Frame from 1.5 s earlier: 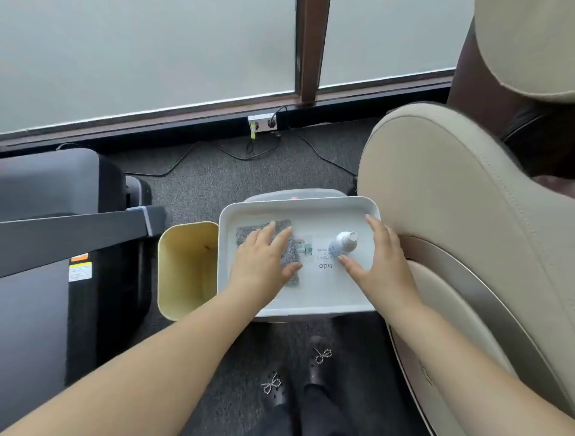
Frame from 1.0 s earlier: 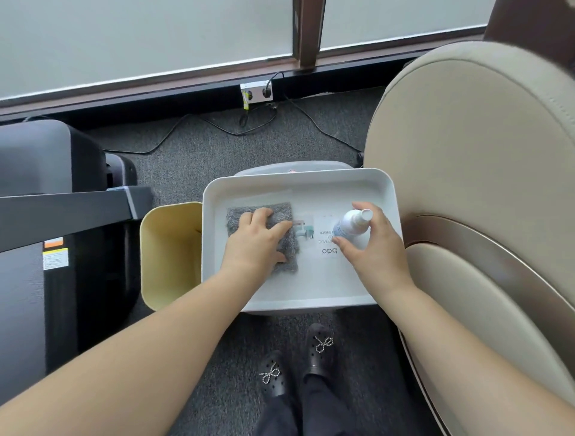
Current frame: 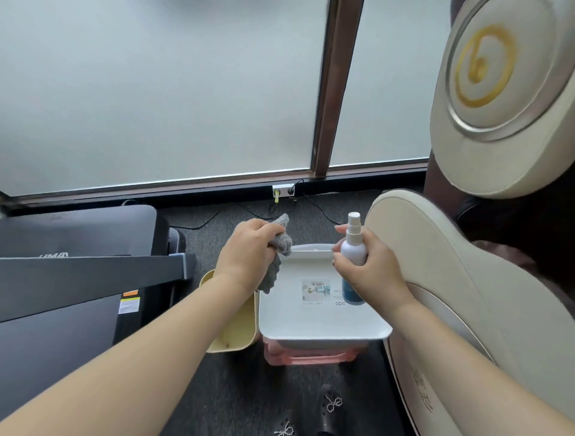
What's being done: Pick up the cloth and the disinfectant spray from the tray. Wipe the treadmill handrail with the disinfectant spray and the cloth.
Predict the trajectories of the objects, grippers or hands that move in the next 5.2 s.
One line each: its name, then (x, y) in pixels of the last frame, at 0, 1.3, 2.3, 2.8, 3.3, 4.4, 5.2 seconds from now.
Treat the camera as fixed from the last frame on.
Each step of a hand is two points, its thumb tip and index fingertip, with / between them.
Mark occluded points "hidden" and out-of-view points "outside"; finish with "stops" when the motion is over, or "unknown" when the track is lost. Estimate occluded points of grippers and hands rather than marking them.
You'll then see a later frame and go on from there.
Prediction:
gray cleaning cloth: (277, 249) outside hidden hidden hidden outside hidden
white and blue disinfectant spray bottle: (354, 259) outside hidden hidden hidden outside hidden
left hand: (268, 246)/(282, 228) outside unknown
right hand: (336, 257)/(335, 234) outside unknown

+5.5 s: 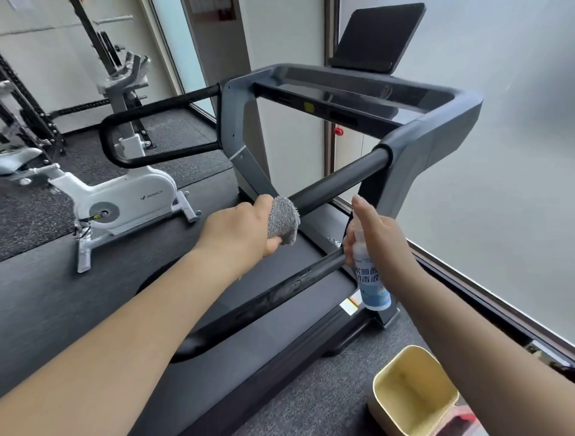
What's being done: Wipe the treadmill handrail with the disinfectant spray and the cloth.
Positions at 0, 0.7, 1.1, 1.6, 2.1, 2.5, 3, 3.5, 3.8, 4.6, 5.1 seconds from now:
gray cleaning cloth: (282, 219) (221, 256) (204, 266) (222, 338) (211, 347) (238, 326) (331, 255) (346, 256) (335, 264) (264, 309) (232, 328)
white and blue disinfectant spray bottle: (367, 268) (333, 322) (344, 335) (307, 351) (296, 343) (342, 318) (386, 297) (400, 290) (390, 296) (321, 371) (313, 386)
left hand: (280, 230)/(263, 200) (223, 272)/(204, 227) (175, 284)/(203, 248) (196, 335)/(217, 318) (181, 357)/(205, 330) (215, 336)/(232, 309) (327, 269)/(325, 245) (352, 264)/(333, 241) (340, 270)/(321, 247) (265, 318)/(250, 289) (234, 340)/(220, 304)
right hand: (351, 197)/(351, 243) (315, 245)/(315, 292) (322, 263)/(323, 306) (282, 286)/(289, 330) (265, 286)/(272, 322) (322, 261)/(324, 295) (367, 244)/(371, 277) (376, 240)/(383, 273) (368, 245)/(375, 278) (313, 301)/(309, 344) (301, 313)/(300, 359)

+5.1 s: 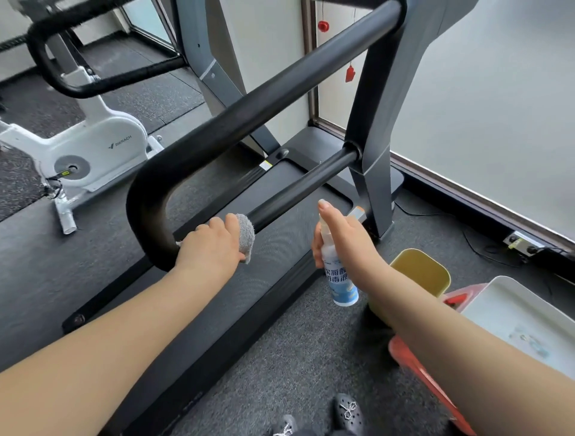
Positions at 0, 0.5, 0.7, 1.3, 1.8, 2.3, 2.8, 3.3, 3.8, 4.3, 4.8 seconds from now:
gray cleaning cloth: (243, 236) (228, 250) (228, 257) (255, 235) (322, 185) (330, 175) (275, 211) (238, 286) outside outside (40, 184)
white and blue disinfectant spray bottle: (337, 268) (306, 294) (298, 317) (332, 298) (377, 255) (383, 255) (371, 269) (309, 344) outside (35, 344) (70, 220)
left hand: (247, 247)/(226, 214) (206, 248)/(217, 225) (203, 253)/(217, 249) (259, 244)/(236, 221) (324, 190)/(305, 158) (331, 189)/(317, 156) (265, 220)/(271, 185) (221, 297)/(246, 265) outside/(7, 346) outside/(4, 257) (38, 197)/(45, 169)
right hand: (317, 203)/(321, 247) (297, 221)/(295, 266) (296, 238)/(289, 285) (330, 221)/(324, 267) (371, 192)/(366, 235) (377, 195)/(373, 234) (365, 200)/(360, 245) (300, 258)/(296, 312) (48, 371)/(49, 420) (31, 271)/(35, 316) (69, 161)/(66, 200)

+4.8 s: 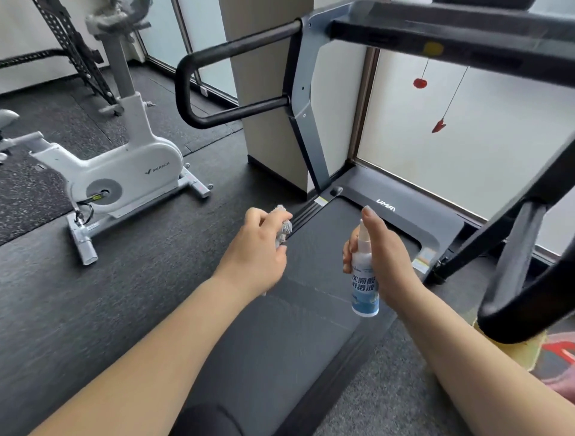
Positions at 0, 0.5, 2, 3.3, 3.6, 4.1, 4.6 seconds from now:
gray cleaning cloth: (282, 229) (254, 162) outside (279, 8) (296, 27) (280, 38) (246, 48)
white and blue disinfectant spray bottle: (364, 276) (305, 193) (273, 28) (306, 27) (313, 28) (310, 33) (289, 43)
left hand: (282, 244)/(289, 212) (248, 167)/(261, 138) outside (274, 4)/outside (299, 26)/(290, 13) (283, 37)/(272, 26) (249, 48)/(240, 35)
right hand: (360, 209)/(356, 252) (305, 143)/(299, 177) outside/(262, 25) (302, 2)/(300, 20) (308, 4)/(306, 22) (305, 10)/(303, 26) (287, 19)/(284, 35)

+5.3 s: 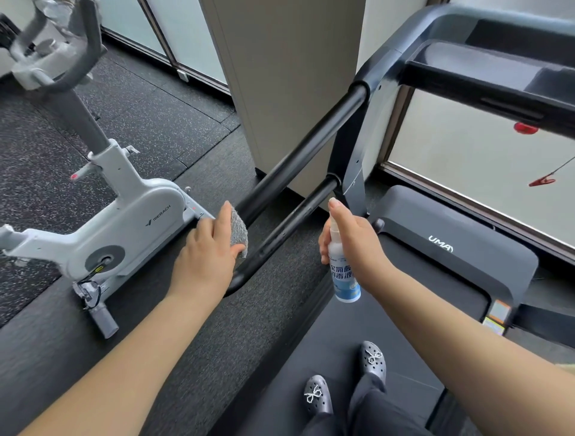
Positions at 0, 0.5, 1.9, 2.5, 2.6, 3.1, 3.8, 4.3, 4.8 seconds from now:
gray cleaning cloth: (238, 231) (273, 194) (259, 221) (327, 183) (333, 183) (325, 195) (285, 237) (263, 259) (250, 273)
white and blue disinfectant spray bottle: (341, 265) (354, 266) (326, 256) (354, 230) (358, 228) (357, 236) (331, 267) (323, 272) (323, 280)
left hand: (241, 249)/(222, 205) (261, 211)/(265, 177) (255, 219)/(249, 212) (326, 190)/(322, 170) (334, 187)/(326, 167) (327, 200)/(312, 178) (287, 243)/(272, 217) (266, 268)/(249, 238) (244, 277)/(241, 244)
right hand: (329, 201)/(328, 245) (345, 204)/(342, 244) (305, 216)/(310, 240) (343, 191)/(344, 217) (349, 190)/(349, 215) (347, 200)/(348, 224) (323, 224)/(322, 254) (312, 226)/(312, 257) (311, 229)/(311, 264)

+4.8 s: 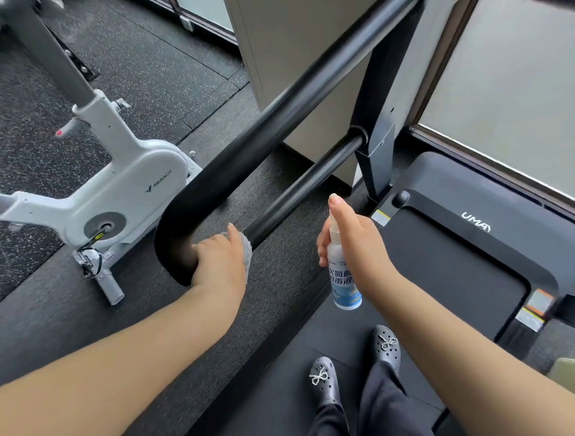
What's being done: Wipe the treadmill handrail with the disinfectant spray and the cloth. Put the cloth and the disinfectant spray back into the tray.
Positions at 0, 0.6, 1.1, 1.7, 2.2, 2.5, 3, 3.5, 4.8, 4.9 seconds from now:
gray cleaning cloth: (245, 253) (252, 260) (290, 221) (355, 154) (323, 177) (276, 223) (327, 231) (509, 323) hidden hidden
white and blue disinfectant spray bottle: (341, 271) (352, 280) (367, 262) (400, 222) (412, 232) (423, 251) (546, 325) outside hidden hidden
left hand: (237, 257)/(234, 216) (248, 255)/(223, 245) (292, 217)/(267, 203) (355, 152)/(333, 133) (323, 193)/(315, 152) (269, 240)/(269, 192) (317, 229)/(337, 196) (504, 301)/(561, 268) unknown
right hand: (327, 196)/(324, 247) (342, 205)/(337, 255) (360, 196)/(358, 239) (396, 168)/(391, 206) (408, 171)/(401, 212) (419, 176)/(410, 227) outside/(513, 269) outside unknown

